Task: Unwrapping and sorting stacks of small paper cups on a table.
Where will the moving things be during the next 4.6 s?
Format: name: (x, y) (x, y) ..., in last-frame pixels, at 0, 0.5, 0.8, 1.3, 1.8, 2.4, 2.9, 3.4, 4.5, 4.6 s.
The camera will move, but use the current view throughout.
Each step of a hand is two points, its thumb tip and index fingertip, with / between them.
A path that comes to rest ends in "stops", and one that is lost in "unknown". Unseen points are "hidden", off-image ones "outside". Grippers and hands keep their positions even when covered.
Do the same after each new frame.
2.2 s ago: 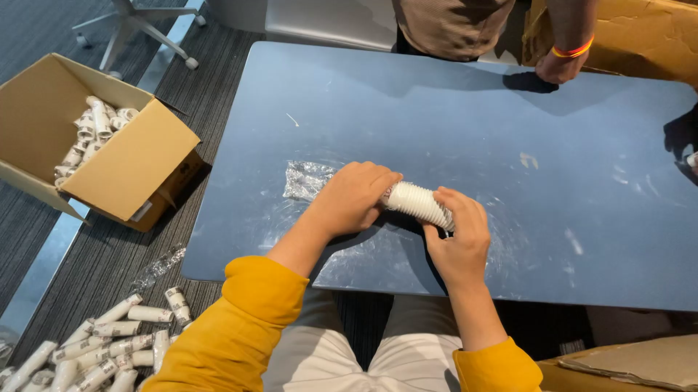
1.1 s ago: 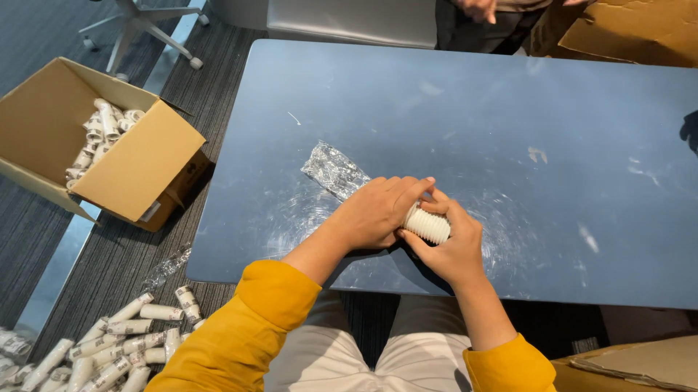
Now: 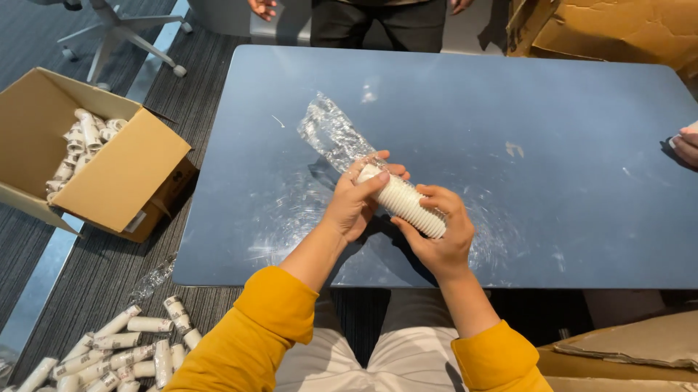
stack of paper cups in clear plastic sleeve: (400, 200) (383, 196) (391, 193) (404, 197) (392, 196) (389, 196) (392, 200) (398, 196) (375, 187) (377, 187)
left hand: (385, 173)/(385, 152) (385, 176)/(384, 167) (383, 178)/(398, 174) (356, 162)/(388, 165) (390, 187)/(387, 165) (394, 200)/(403, 185) (399, 208)/(405, 181) (404, 203)/(418, 199) (394, 189)/(404, 181) (390, 181)/(409, 181)
right hand: (394, 219)/(428, 199) (384, 223)/(402, 198) (390, 217)/(413, 194) (405, 215)/(431, 194) (386, 225)/(425, 191) (384, 250)/(405, 203) (397, 224)/(417, 193) (405, 215)/(416, 191) (385, 208)/(408, 207) (385, 209)/(405, 193)

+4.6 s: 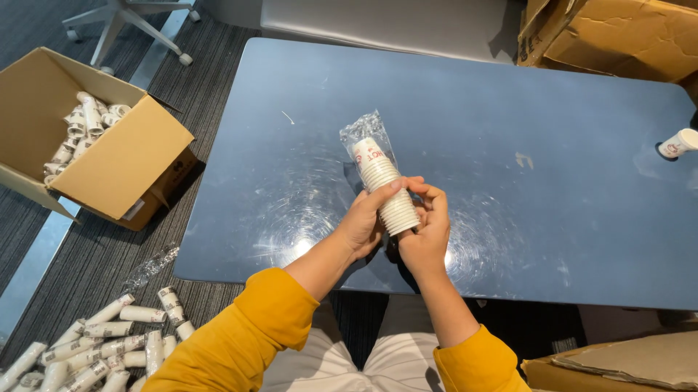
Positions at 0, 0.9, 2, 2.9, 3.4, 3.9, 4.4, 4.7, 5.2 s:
stack of paper cups in clear plastic sleeve: (384, 185) (377, 173) (401, 202) (377, 189) (366, 189) (373, 196) (387, 194) (392, 191) (371, 185)
left hand: (398, 180)/(416, 181) (377, 168)/(393, 173) (411, 242)/(428, 215) (404, 201)/(396, 191) (369, 178)/(385, 184) (360, 173)/(388, 181) (391, 191)/(397, 191) (389, 188)/(408, 190) (361, 179)/(390, 179)
right hand: (390, 207)/(412, 192) (411, 211)/(437, 199) (405, 221)/(419, 200) (401, 215)/(416, 227) (396, 218)/(402, 214) (398, 224)/(413, 212) (407, 215)/(419, 215) (420, 214)/(435, 215) (392, 223)/(399, 219)

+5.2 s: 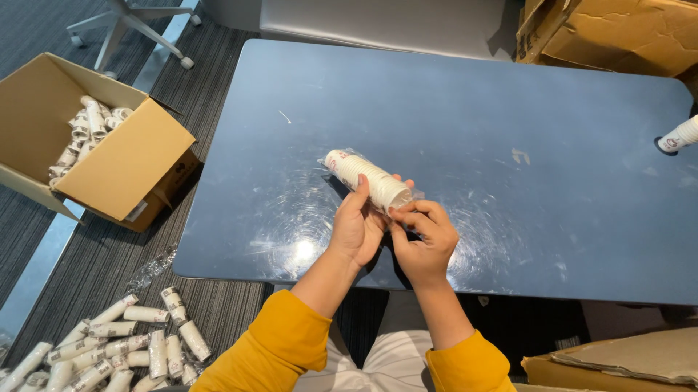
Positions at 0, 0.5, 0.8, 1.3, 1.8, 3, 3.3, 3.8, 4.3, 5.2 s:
stack of paper cups in clear plastic sleeve: (368, 180) (371, 185) (372, 186) (369, 185) (370, 184) (369, 185) (372, 186) (382, 189) (395, 190) (364, 184)
left hand: (357, 174)/(386, 174) (378, 187)/(392, 179) (373, 183)/(394, 179) (375, 184)/(390, 178) (368, 179)/(389, 176) (369, 182)/(397, 181) (368, 180)/(395, 180) (381, 194)/(402, 181) (408, 217)/(420, 203) (370, 189)/(388, 187)
right hand: (388, 217)/(394, 212) (405, 214)/(417, 217) (401, 217)/(412, 217) (394, 220)/(410, 223) (393, 219)/(413, 212) (397, 222)/(411, 221) (409, 227)/(433, 228) (414, 223)/(446, 183) (411, 210)/(421, 218) (381, 233)/(393, 217)

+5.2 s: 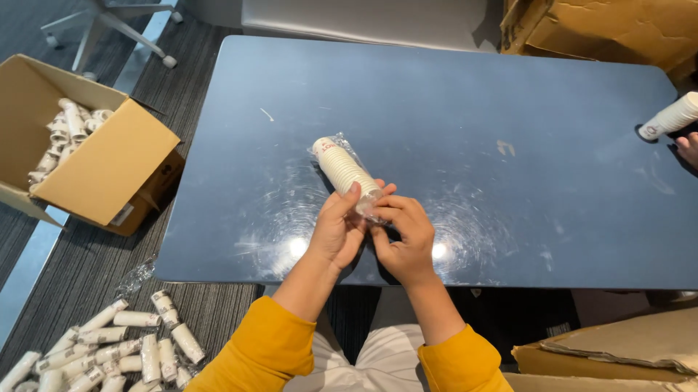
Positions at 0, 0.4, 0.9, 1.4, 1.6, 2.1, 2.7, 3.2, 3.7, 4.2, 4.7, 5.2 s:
stack of paper cups in clear plastic sleeve: (347, 177) (361, 175) (357, 175) (348, 177) (361, 180) (368, 183) (375, 185) (387, 178) (386, 185) (412, 201) (416, 256) (484, 267)
left hand: (353, 182)/(373, 179) (378, 196)/(390, 187) (382, 202)/(389, 188) (377, 201)/(383, 187) (391, 212)/(400, 198) (387, 212)/(392, 199) (393, 218)/(389, 184) (388, 213)/(386, 185) (377, 213)/(381, 199) (385, 240)/(399, 208) (402, 306)/(398, 260) (407, 309)/(408, 243)
right hand: (367, 225)/(378, 209) (388, 205)/(402, 207) (380, 208)/(380, 199) (380, 209)/(388, 203) (389, 205)/(410, 202) (393, 213)/(406, 202) (398, 201)/(400, 180) (400, 197)/(399, 178) (394, 197)/(400, 181) (421, 211)/(418, 196) (428, 272)/(423, 249) (477, 301)/(478, 256)

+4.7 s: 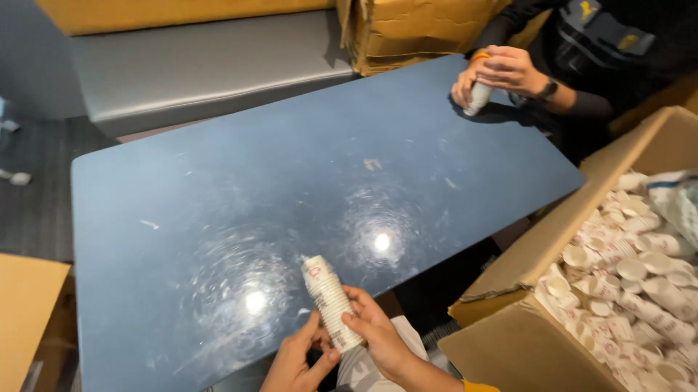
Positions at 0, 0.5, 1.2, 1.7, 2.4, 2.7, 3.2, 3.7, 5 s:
stack of paper cups in clear plastic sleeve: (332, 303) (362, 303) (657, 317) (577, 333) (567, 351) stops
bunch of loose white paper cups: hidden hidden hidden hidden hidden hidden (681, 275) (624, 287) (595, 279)
left hand: (338, 350)/(324, 307) (347, 346)/(329, 286) (601, 340)/(617, 286) (591, 312)/(599, 298) (600, 336)/(596, 317) (602, 328)/(600, 307) (674, 288)/(660, 250) (591, 280)/(565, 231) (595, 299)/(600, 259)
right hand: (347, 312)/(340, 289) (384, 329)/(381, 282) (692, 355)/(682, 292) (583, 333)/(560, 303) (583, 325)/(572, 308) (586, 324)/(578, 305) (685, 281)/(696, 279) (638, 310)/(666, 311) (597, 284)/(588, 285)

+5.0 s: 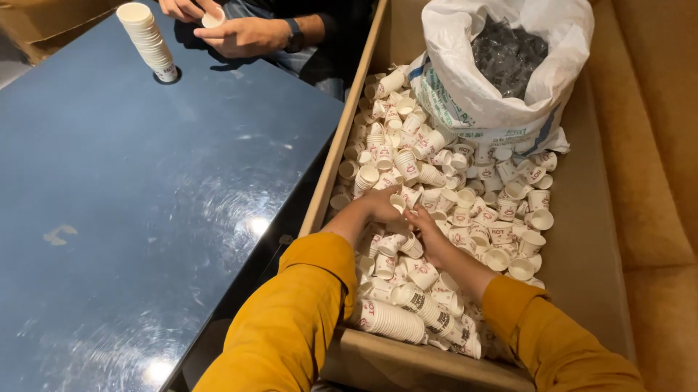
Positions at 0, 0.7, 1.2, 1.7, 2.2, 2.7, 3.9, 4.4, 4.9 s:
bunch of loose white paper cups: (401, 209) (414, 203) (474, 233) (221, 241) (82, 290) (88, 287) (95, 283) stops
left hand: (406, 233)/(401, 182) (418, 209)/(420, 189) (478, 248)/(483, 211) (238, 256)/(220, 204) (71, 309)/(55, 274) (49, 305)/(38, 277) outside/(4, 240) outside outside
right hand: (407, 210)/(407, 207) (419, 202)/(415, 196) (482, 238)/(478, 211) (212, 276)/(228, 199) (67, 304)/(80, 264) (90, 309)/(77, 267) (125, 247)/(121, 221) (136, 238)/(131, 217) (120, 318)/(122, 278)

